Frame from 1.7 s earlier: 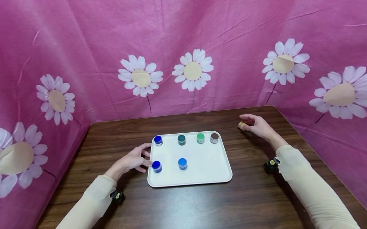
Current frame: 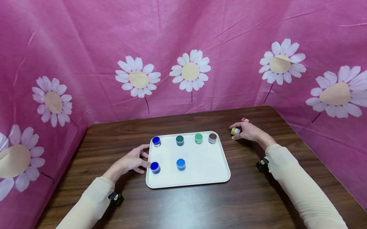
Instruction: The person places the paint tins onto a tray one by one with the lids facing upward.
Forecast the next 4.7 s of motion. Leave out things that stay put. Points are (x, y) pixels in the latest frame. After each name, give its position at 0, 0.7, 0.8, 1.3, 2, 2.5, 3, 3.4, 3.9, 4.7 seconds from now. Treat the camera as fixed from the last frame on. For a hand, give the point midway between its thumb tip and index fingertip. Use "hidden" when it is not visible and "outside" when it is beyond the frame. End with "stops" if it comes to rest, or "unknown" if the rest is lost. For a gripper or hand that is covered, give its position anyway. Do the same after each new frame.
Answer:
yellow paint tin: (236, 131) (234, 133) (233, 134) (230, 133) (222, 133) (221, 133) (218, 134) (217, 140) (212, 147) (205, 160)
right hand: (235, 134) (235, 136) (234, 136) (231, 135) (224, 134) (223, 134) (220, 138) (219, 144) (214, 151) (208, 165)

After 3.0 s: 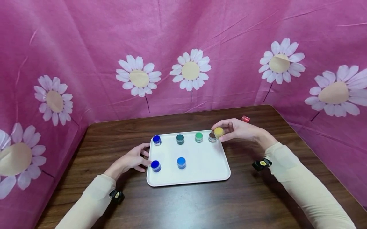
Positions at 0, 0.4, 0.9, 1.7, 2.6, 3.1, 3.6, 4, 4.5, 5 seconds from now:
yellow paint tin: (218, 132) (217, 139) (213, 145) (205, 158) (205, 160) stops
right hand: (220, 136) (219, 143) (214, 149) (208, 163) (207, 166) stops

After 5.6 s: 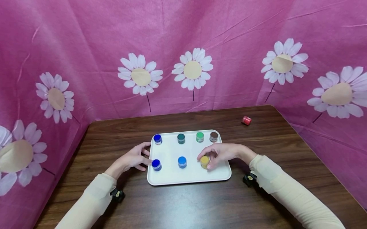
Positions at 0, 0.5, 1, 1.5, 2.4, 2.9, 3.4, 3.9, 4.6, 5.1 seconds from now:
right hand: (207, 166) (208, 166) (214, 151) (236, 120) (249, 115) (247, 120) (246, 121) (245, 123) stops

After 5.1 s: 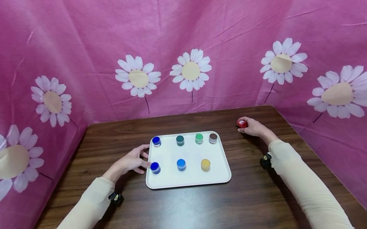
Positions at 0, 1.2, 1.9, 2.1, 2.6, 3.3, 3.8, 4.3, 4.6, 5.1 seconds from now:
red paint tin: (242, 123) (239, 129) (233, 132) (232, 133) (231, 137) (225, 145) (221, 155) (219, 159) stops
right hand: (243, 126) (240, 130) (233, 135) (232, 137) (231, 142) (227, 149) (224, 160) (223, 164) stops

